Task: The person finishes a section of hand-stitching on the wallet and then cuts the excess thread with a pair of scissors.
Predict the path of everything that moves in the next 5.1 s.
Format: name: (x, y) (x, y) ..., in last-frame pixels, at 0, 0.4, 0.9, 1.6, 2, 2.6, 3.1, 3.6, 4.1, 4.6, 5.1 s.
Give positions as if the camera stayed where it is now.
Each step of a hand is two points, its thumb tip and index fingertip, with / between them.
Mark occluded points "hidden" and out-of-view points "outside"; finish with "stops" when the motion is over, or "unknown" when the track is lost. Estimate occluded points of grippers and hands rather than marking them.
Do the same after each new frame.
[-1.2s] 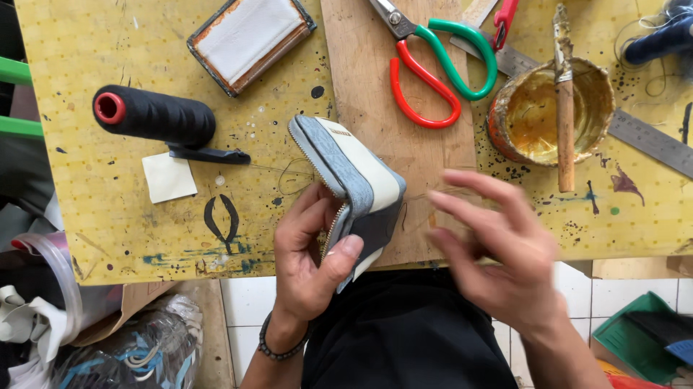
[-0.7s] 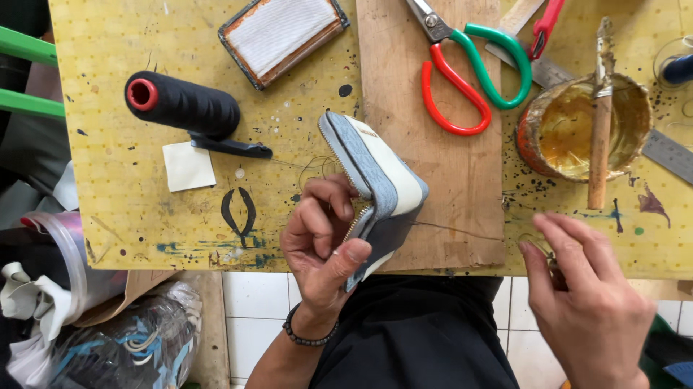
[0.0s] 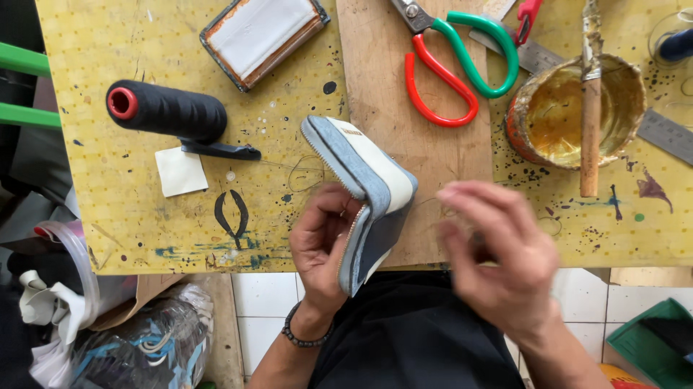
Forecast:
blue and cream zippered wallet: (366, 197) (373, 194) (368, 197) (365, 190) (362, 190) (376, 190) (384, 188) (418, 205) (414, 208) (405, 195) (391, 194)
sewing needle with dark thread: (444, 214) (406, 212) (402, 212) (426, 216) (395, 209) (405, 209) (408, 207) (454, 212) (451, 211) (431, 210) (416, 207)
left hand: (354, 226)/(358, 223) (372, 221)/(369, 218) (367, 220)/(366, 228) (355, 239)/(340, 263) (359, 243)/(335, 272) (385, 249)/(388, 243) (387, 255)/(393, 234) (395, 234)/(364, 208) (399, 228)/(415, 222) (391, 237)/(396, 224) (391, 220)/(393, 214)
right hand: (447, 219)/(450, 200) (410, 216)/(414, 215) (407, 218)/(410, 214) (441, 242)/(427, 206) (412, 231)/(403, 216) (420, 217)/(411, 217) (414, 216)/(414, 217) (462, 218)/(448, 218) (464, 222)/(449, 216) (437, 210)/(433, 213) (422, 212)/(423, 215)

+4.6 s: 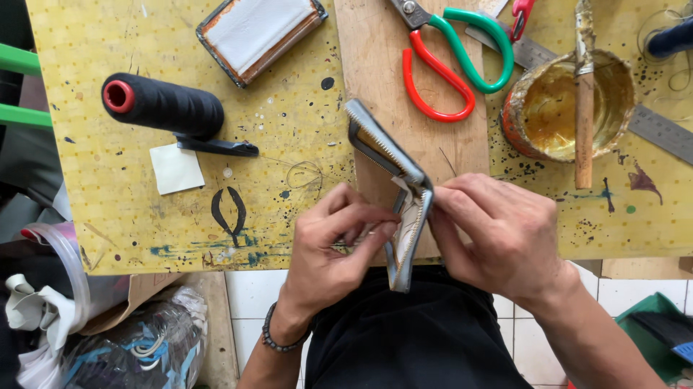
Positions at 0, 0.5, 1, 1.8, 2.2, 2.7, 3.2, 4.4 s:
blue and cream zippered wallet: (403, 189) (389, 188) (383, 177) (389, 181) (396, 181) (367, 195) (369, 176) (375, 185)
sewing needle with dark thread: (429, 203) (413, 201) (406, 197) (413, 199) (450, 219) (424, 184) (409, 186) hidden
left hand: (390, 231)/(394, 218) (389, 214)/(391, 207) (388, 260)/(379, 207) (383, 250)/(388, 219) (377, 234)/(394, 213) (371, 253)/(358, 279) (377, 232)/(378, 234) (369, 235)/(329, 224)
right hand: (434, 203)/(430, 206) (420, 205)/(421, 208) (417, 201)/(411, 202) (419, 221)/(423, 210) (468, 233)/(459, 232) (458, 223)/(426, 199) (441, 239)/(414, 212) (657, 266)/(642, 252)

